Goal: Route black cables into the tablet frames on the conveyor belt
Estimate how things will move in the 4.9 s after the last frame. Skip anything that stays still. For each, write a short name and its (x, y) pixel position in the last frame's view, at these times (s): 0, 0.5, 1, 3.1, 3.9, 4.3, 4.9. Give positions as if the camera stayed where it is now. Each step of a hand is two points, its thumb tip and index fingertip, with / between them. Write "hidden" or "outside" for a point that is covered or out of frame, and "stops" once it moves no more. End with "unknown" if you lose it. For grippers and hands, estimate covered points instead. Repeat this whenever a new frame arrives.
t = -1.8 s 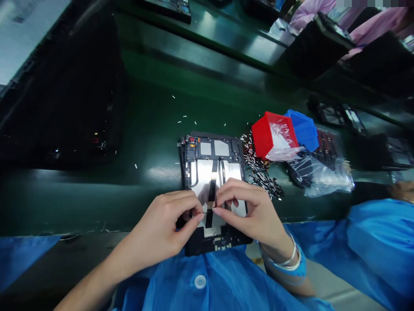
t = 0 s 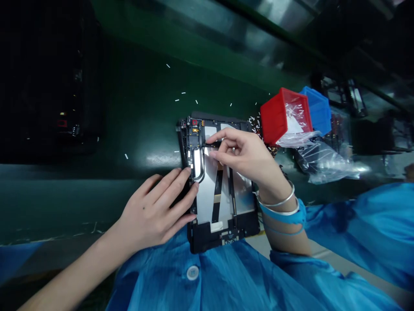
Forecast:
black tablet frame: (221, 183) (221, 183) (221, 183) (183, 11) (130, 1) stops
thin black cable: (202, 171) (204, 164) (202, 163) hidden hidden hidden hidden
thin black cable: hidden hidden hidden hidden (295, 143) (294, 135) (281, 138)
left hand: (193, 210)/(197, 185) (195, 214)/(201, 185) (196, 215)/(202, 187) outside (288, 136)/(275, 152) (285, 137)/(283, 144) (280, 136)/(277, 140)
right hand: (209, 153)/(207, 148) (205, 147)/(211, 149) (204, 147)/(206, 148) (294, 167)/(288, 172) (312, 145)/(310, 143) (303, 138)/(301, 135) (325, 122)/(317, 115)

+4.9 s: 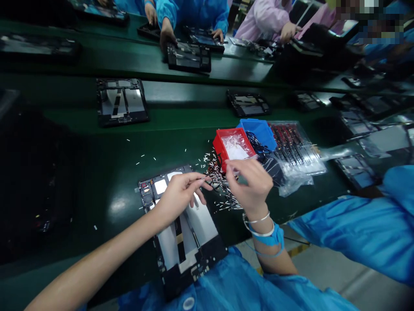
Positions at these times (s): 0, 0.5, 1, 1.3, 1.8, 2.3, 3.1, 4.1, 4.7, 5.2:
black tablet frame: (182, 228) (182, 228) (182, 228) (182, 228) (182, 228) (182, 228) (182, 228) (182, 228) (163, 216) (159, 163)
thin black cable: (211, 180) (200, 176) (208, 176) (202, 175) (163, 228) (157, 228) (157, 223) (154, 212) (142, 203) hidden
left hand: (206, 180)/(211, 181) (210, 179)/(214, 185) (201, 178)/(210, 176) (205, 180)/(209, 189) (120, 246)/(126, 232) (140, 262)/(152, 241) (154, 256)/(156, 236) (158, 247)/(161, 223) (131, 252)/(130, 218) unknown
right hand: (231, 163)/(223, 161) (203, 178)/(195, 178) (236, 154)/(228, 152) (210, 172)/(201, 172) (157, 219)/(163, 212) (155, 218)/(156, 219) (157, 212)/(159, 214) (171, 195)/(165, 184) (191, 214)/(190, 200) (260, 193)/(256, 194)

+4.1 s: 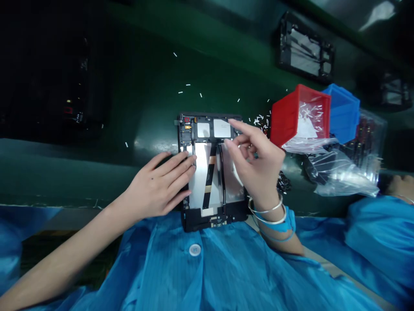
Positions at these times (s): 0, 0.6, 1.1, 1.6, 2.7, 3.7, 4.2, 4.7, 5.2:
black tablet frame: (213, 172) (186, 157) (146, 57) outside stops
thin black cable: (193, 152) (186, 136) hidden hidden hidden hidden hidden hidden hidden
thin black cable: hidden hidden hidden (291, 174) (300, 175) (326, 152) (320, 119) (331, 108) (362, 122)
left hand: (191, 188)/(197, 167) (167, 181)/(174, 146) unknown
right hand: (227, 139)/(221, 124) (235, 171)/(229, 157) (307, 181)/(300, 180) (300, 177)/(295, 179) (314, 187)/(307, 186) (341, 153)/(326, 152) (351, 118)/(331, 116) (356, 120)/(342, 111) (364, 129)/(363, 121)

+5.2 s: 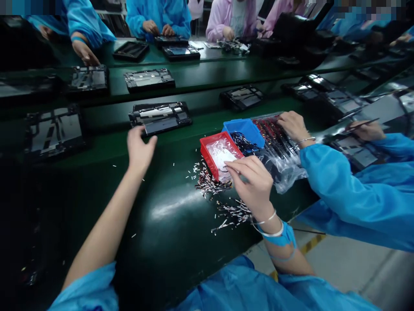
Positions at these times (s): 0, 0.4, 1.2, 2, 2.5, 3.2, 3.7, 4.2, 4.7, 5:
black tablet frame: (162, 117) (159, 116) (161, 219) (173, 211) (173, 211) (173, 211) (173, 211) (174, 212) stops
thin black cable: (223, 165) (233, 179) (165, 226) (145, 217) (147, 213) (148, 208) (147, 216) (147, 215) (148, 205) (146, 205)
left hand: (161, 134)/(159, 138) (138, 115)/(136, 117) (170, 284)/(177, 273) (131, 248)/(142, 229) (140, 245)/(146, 225) (149, 251)/(156, 224) (148, 225)/(154, 208) (136, 252)/(132, 229) (151, 236)/(150, 213) (149, 237)/(152, 212)
right hand: (229, 166)/(221, 166) (240, 177)/(235, 175) (163, 218)/(168, 213) (147, 208)/(146, 207) (149, 203)/(151, 203) (149, 202)/(151, 202) (186, 205)/(185, 205) (193, 216)/(197, 203) (150, 193)/(151, 193) (146, 195)/(150, 195)

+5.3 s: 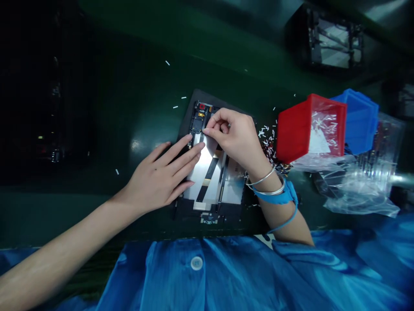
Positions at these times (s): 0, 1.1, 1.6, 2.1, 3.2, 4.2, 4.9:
black tablet frame: (213, 162) (196, 151) (182, 75) outside stops
thin black cable: (201, 140) (192, 133) hidden hidden hidden hidden hidden
thin black cable: hidden hidden (311, 196) (326, 194) (291, 174) (286, 160) (285, 158)
left hand: (194, 181)/(203, 156) (175, 194)/(170, 168) unknown
right hand: (205, 130)/(208, 131) (226, 192)/(236, 160) (317, 202)/(312, 199) (341, 211)/(334, 212) (341, 173)/(330, 174) (300, 162)/(287, 163) (293, 164)/(280, 164)

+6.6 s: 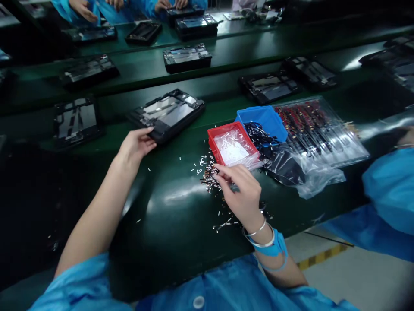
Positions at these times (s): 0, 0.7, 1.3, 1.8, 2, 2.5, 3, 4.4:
black tablet frame: (167, 115) (167, 197) (167, 197) (167, 197) (167, 197) (167, 197) (167, 197) (143, 201)
thin black cable: (213, 171) (127, 222) (118, 208) (127, 204) (128, 202) (132, 199) (131, 198) (129, 189)
left hand: (155, 124)/(157, 129) (129, 261)/(138, 256) (120, 224)/(124, 214) (123, 224)/(133, 211) (122, 224)/(134, 210) (132, 222)/(138, 206) (141, 229)/(142, 204) unknown
right hand: (218, 174)/(211, 171) (130, 207)/(138, 199) (121, 195)/(132, 190) (134, 191)/(134, 190) (136, 189)/(136, 189) (143, 188)/(141, 188) (143, 186)/(142, 188) (172, 226)/(180, 200)

